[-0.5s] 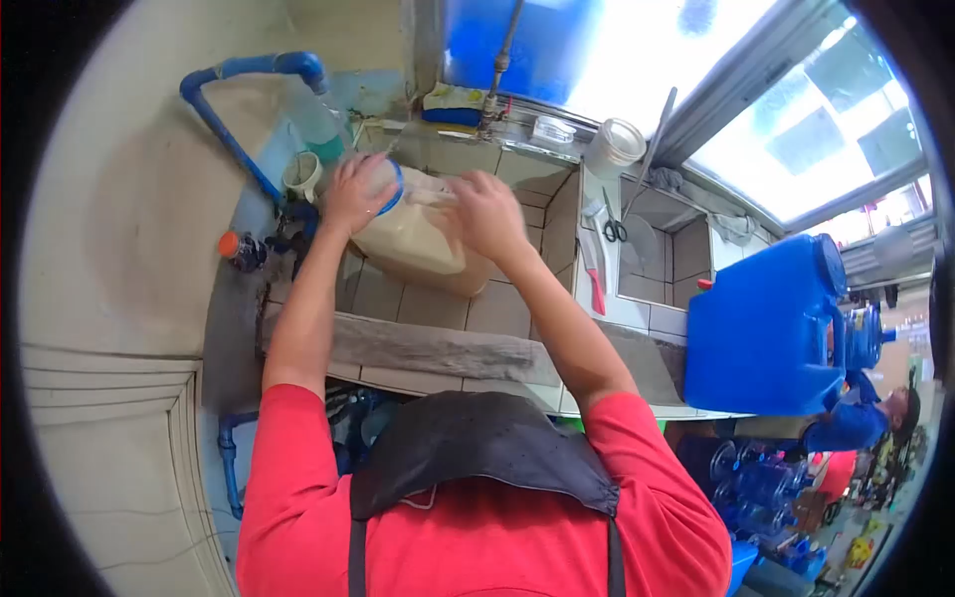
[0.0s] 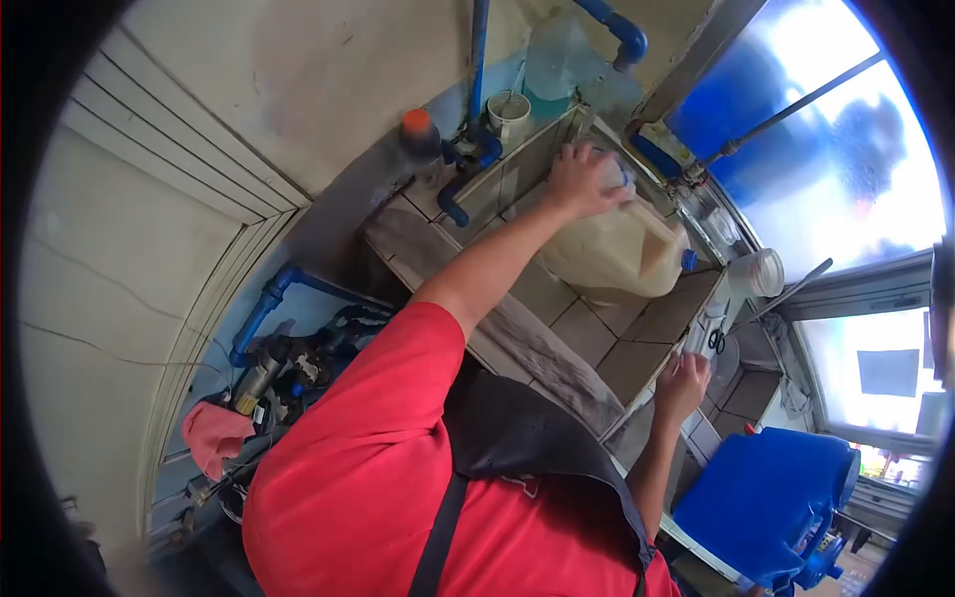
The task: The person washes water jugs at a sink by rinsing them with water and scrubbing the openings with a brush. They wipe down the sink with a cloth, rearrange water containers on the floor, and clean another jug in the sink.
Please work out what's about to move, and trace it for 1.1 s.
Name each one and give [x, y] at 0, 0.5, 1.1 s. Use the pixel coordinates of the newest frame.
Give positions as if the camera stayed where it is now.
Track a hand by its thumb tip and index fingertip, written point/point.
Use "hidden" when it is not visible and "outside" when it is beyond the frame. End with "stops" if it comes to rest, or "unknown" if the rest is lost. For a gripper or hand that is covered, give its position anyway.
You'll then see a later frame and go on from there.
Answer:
left hand: [619, 192]/[606, 152] [435, 222]/[425, 212] [417, 197]/[409, 198]
right hand: [675, 354]/[684, 351] [618, 399]/[631, 385] [573, 399]/[582, 385]

